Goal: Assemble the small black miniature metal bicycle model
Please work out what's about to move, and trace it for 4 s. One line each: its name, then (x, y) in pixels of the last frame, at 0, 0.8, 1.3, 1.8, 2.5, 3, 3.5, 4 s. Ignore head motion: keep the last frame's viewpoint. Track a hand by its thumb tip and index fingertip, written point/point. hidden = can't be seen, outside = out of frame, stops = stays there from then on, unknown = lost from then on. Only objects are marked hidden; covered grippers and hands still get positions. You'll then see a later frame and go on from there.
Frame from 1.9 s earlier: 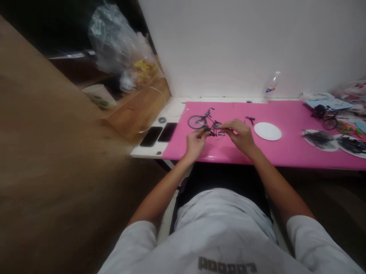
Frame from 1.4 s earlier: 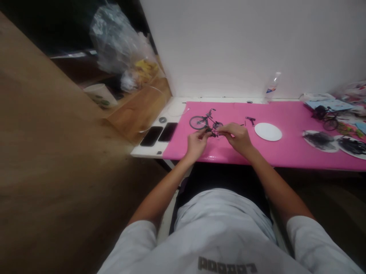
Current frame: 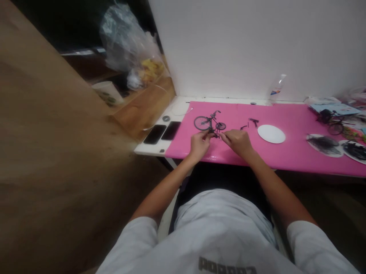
left hand: (212, 133)/(213, 129) (210, 135)/(213, 134) (207, 135)/(211, 134) (206, 135)/(210, 135) (202, 136)/(206, 139) (204, 133)/(209, 133) (202, 136)/(207, 136) (207, 132)/(210, 132)
right hand: (219, 134)/(224, 139) (217, 134)/(219, 142) (215, 136)/(216, 142) (217, 133)/(219, 142) (215, 132)/(215, 142) (213, 136)/(214, 140) (215, 132)/(216, 142) (215, 135)/(215, 137)

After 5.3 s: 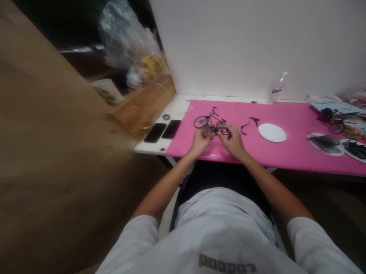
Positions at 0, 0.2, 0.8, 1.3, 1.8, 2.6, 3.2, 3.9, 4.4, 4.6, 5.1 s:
left hand: (217, 133)/(214, 126) (220, 135)/(215, 126) (222, 137)/(217, 128) (220, 138)/(217, 130) (220, 138)/(216, 133) (217, 135)/(214, 131) (217, 136)/(213, 133) stops

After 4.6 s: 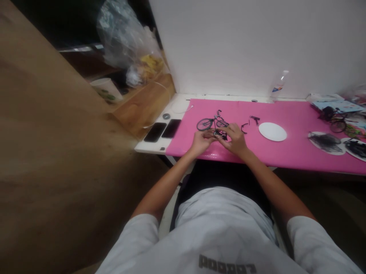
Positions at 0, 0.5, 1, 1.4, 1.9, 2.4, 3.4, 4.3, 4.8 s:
left hand: (220, 139)/(216, 133) (220, 138)/(216, 132) (220, 137)/(216, 131) (218, 137)/(216, 132) (219, 137)/(216, 130) (213, 135)/(212, 128) stops
right hand: (218, 135)/(216, 129) (218, 135)/(216, 129) (218, 135)/(218, 126) (223, 137)/(218, 127) (225, 134)/(224, 132) (221, 130)/(219, 130) (223, 131)/(217, 132) stops

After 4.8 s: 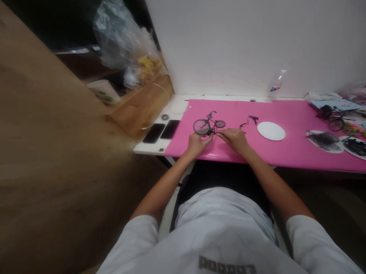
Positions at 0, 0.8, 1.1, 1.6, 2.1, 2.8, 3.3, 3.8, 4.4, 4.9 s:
black miniature bicycle model: (209, 126) (210, 126) (209, 126) (206, 125) (213, 128) (218, 124) (218, 125) (218, 125) (221, 124) (222, 123)
small black miniature rear rack: hidden hidden hidden (224, 133) (222, 133) (227, 129) (228, 130) (227, 130) (229, 129) (230, 128)
left hand: (213, 134)/(211, 134) (213, 134)/(212, 133) (214, 133)/(212, 133) (210, 130)/(208, 129) (214, 135)/(214, 133) (183, 130)/(185, 127) (180, 131)/(180, 128) (179, 131)/(180, 128) (182, 132)/(184, 127) (193, 130)/(198, 130)
right hand: (217, 135)/(216, 133) (217, 134)/(222, 139) (219, 131)/(221, 135) (224, 135)/(225, 136) (219, 131)/(217, 135) (222, 129)/(221, 130) (221, 129)/(221, 130) (221, 129)/(221, 131) (224, 128)/(224, 129) (224, 128)/(225, 130)

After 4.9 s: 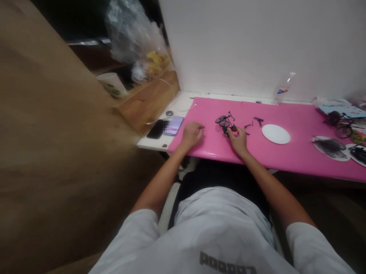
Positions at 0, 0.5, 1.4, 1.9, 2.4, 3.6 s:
left hand: (197, 129)/(201, 128) (214, 137)/(216, 135) (164, 123)/(171, 120) (167, 122)/(169, 117) (176, 124)/(170, 115) (179, 124)/(172, 115)

